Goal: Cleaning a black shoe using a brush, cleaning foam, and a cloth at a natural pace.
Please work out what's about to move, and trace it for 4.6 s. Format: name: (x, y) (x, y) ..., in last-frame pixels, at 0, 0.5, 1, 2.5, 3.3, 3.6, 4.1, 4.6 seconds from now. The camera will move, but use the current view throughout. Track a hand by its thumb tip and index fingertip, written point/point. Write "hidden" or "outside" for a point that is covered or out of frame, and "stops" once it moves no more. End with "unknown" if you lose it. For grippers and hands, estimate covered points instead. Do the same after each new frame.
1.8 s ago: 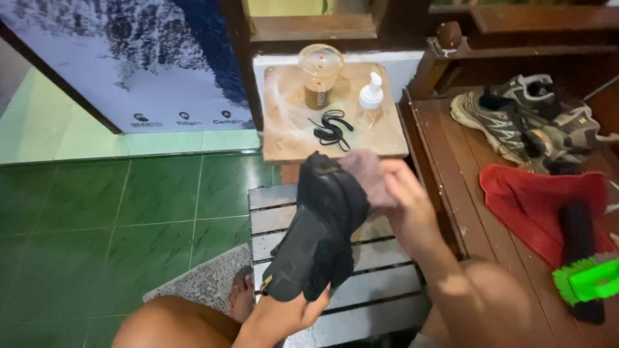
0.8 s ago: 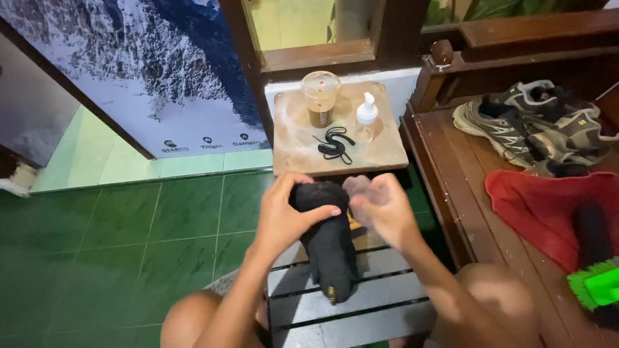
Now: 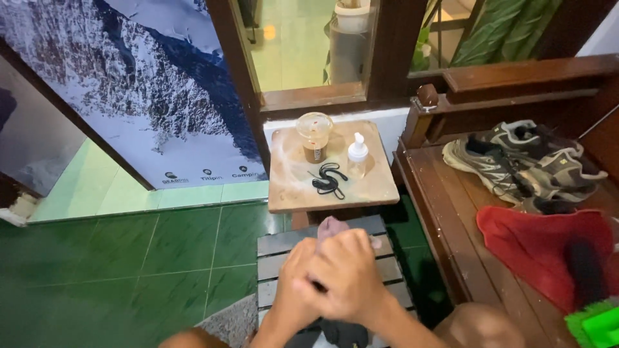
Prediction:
black shoe: (339, 327) (320, 280) (304, 281) (340, 317) (320, 269) (313, 252) (305, 285) (285, 289)
small pink cloth: (332, 229) (331, 245) (325, 245) (316, 240) (323, 227) (298, 270) (310, 227) (322, 289)
left hand: (328, 263)/(326, 266) (311, 249)/(295, 234) (279, 251)/(287, 244) (323, 253)/(322, 236) (308, 255)/(310, 258) (304, 256)/(305, 234) (296, 252)/(294, 232) (261, 243)/(264, 240)
right hand: (300, 271)/(317, 270) (339, 239)/(343, 256) (324, 252)/(333, 268) (326, 249)/(334, 265) (302, 257)/(312, 268) (295, 305)/(306, 310) (309, 245)/(319, 258) (320, 296)/(325, 275)

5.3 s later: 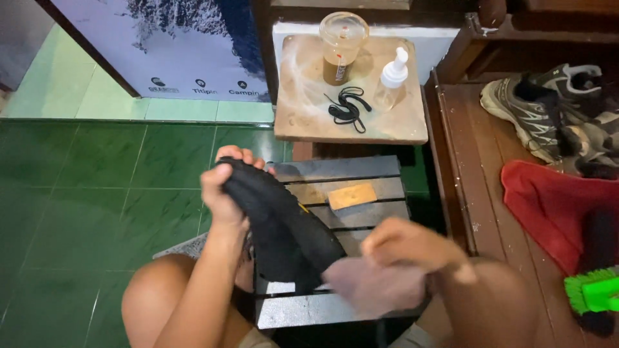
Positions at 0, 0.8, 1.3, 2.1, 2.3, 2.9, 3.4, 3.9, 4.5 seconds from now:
black shoe: (282, 227) (273, 213) (301, 226) (295, 244) (295, 244) (307, 228) (315, 203) (336, 174) (367, 223)
small pink cloth: (372, 285) (316, 235) (318, 250) (534, 144) (595, 172) (557, 235) stops
left hand: (228, 172)/(239, 161) (218, 169)/(224, 164) (290, 191)/(281, 184) (216, 184)/(230, 180) (207, 178)/(225, 176) (211, 172)/(240, 171) (232, 163)/(267, 178) (243, 174)/(245, 167) (326, 241)/(320, 211)
right hand: (369, 259)/(392, 264) (317, 250)/(329, 256) (320, 230)/(318, 239) (557, 141)/(536, 123) (588, 164)/(598, 159) (454, 171)/(457, 127) (343, 258)/(363, 174) (409, 182)/(390, 175) (377, 215)/(411, 155)

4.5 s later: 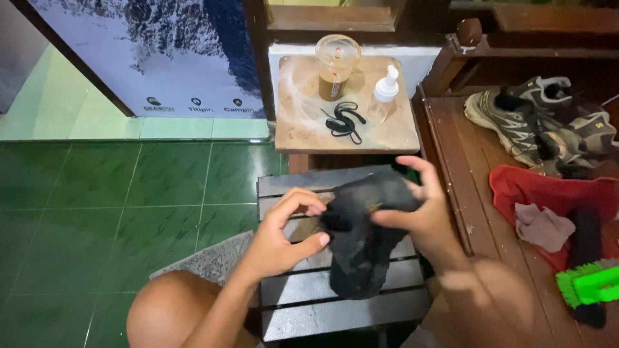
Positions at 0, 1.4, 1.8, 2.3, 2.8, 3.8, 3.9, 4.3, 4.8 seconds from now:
black shoe: (368, 224) (279, 196) (292, 197) (300, 197) (310, 202) (289, 192) (287, 190) (286, 192) (280, 187)
clear foam pump bottle: (384, 95) (374, 192) (382, 194) (406, 182) (357, 194) (343, 196) (338, 201) (324, 201) (325, 198)
left hand: (330, 242)/(323, 214) (299, 213)/(304, 194) (314, 220)/(317, 201) (325, 224)/(327, 203) (345, 235)/(340, 203) (324, 224)/(321, 197) (318, 223)/(317, 193) (316, 229)/(321, 194) (305, 220)/(301, 184)
right hand: (377, 216)/(404, 158) (380, 200)/(369, 164) (426, 174)/(360, 184) (466, 155)/(390, 172) (355, 175)/(354, 199) (345, 172)/(333, 203) (340, 177)/(331, 206) (324, 180)/(332, 211) (324, 177)/(320, 213)

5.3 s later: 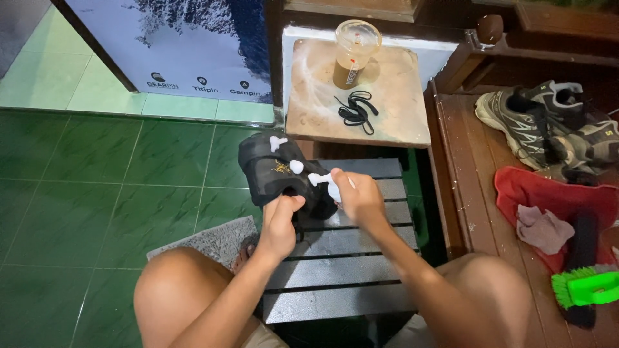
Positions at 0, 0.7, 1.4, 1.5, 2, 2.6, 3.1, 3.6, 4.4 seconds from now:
black shoe: (283, 174) (269, 183) (276, 188) (279, 184) (301, 184) (298, 183) (300, 182) (306, 183) (311, 183)
clear foam pump bottle: (334, 189) (343, 188) (347, 187) (357, 180) (353, 187) (351, 184) (367, 180) (354, 191) (361, 188)
left hand: (296, 201)/(299, 181) (261, 170)/(272, 174) (265, 169)/(269, 176) (269, 168)/(275, 175) (294, 180)/(297, 177) (295, 183)/(291, 187) (280, 169)/(298, 164) (329, 214)/(333, 168) (343, 228)/(323, 169)
right hand: (334, 171)/(332, 197) (344, 167)/(339, 205) (347, 170)/(350, 194) (355, 161)/(357, 190) (341, 178)/(350, 193) (346, 174)/(353, 194) (357, 165)/(366, 185) (334, 176)/(349, 196) (342, 178)/(361, 197)

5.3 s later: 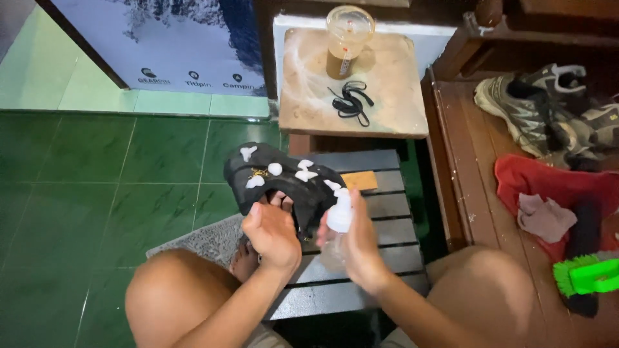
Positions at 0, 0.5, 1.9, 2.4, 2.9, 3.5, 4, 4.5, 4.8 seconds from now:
black shoe: (282, 184) (285, 192) (287, 187) (259, 186) (271, 185) (275, 201) (259, 198) (278, 201) (290, 204)
clear foam pump bottle: (337, 230) (328, 232) (331, 232) (414, 102) (398, 79) stops
small wooden brush: (359, 181) (359, 181) (359, 181) (359, 181) (359, 181) (346, 182) (366, 179) (351, 175) (367, 168)
left hand: (254, 208)/(263, 182) (267, 224)/(287, 227) (231, 201)/(253, 196) (234, 176)/(245, 169) (272, 175)/(285, 186) (278, 175)/(281, 184) (275, 180)/(282, 187) (273, 176)/(291, 179) (288, 194)/(319, 183)
right hand: (355, 188)/(325, 223) (341, 198)/(322, 219) (352, 197)/(323, 222) (395, 111)/(420, 92) (380, 97)/(406, 75) (350, 199)/(354, 172) (352, 189)/(373, 169) (342, 176)/(353, 172) (342, 175)/(347, 173)

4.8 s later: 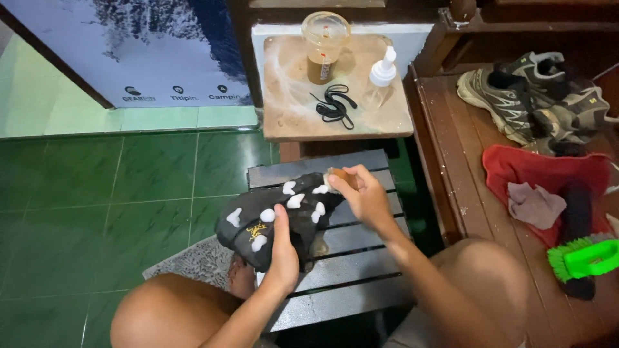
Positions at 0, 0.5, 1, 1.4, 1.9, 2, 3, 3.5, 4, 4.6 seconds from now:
black shoe: (279, 215) (279, 212) (275, 213) (277, 215) (282, 221) (288, 213) (292, 224) (303, 215) (322, 219) (316, 207)
small wooden brush: (341, 179) (352, 176) (353, 176) (346, 183) (336, 195) (362, 177) (362, 180) (350, 194) (335, 199) (325, 197)
left hand: (275, 205)/(307, 190) (278, 195)/(295, 190) (257, 202)/(283, 189) (275, 205)/(300, 197) (281, 223)/(308, 209) (270, 217)/(303, 202) (306, 254)/(299, 239) (336, 263)/(330, 223) (352, 265)/(354, 224) (356, 269)/(333, 216)
right hand: (329, 181)/(335, 178) (330, 186)/(346, 169) (329, 183)/(355, 172) (321, 190)/(347, 178) (315, 210)/(335, 184) (337, 182)/(359, 171) (335, 185)/(354, 176) (322, 205)/(342, 182) (311, 217)/(325, 176) (312, 210)/(327, 168)

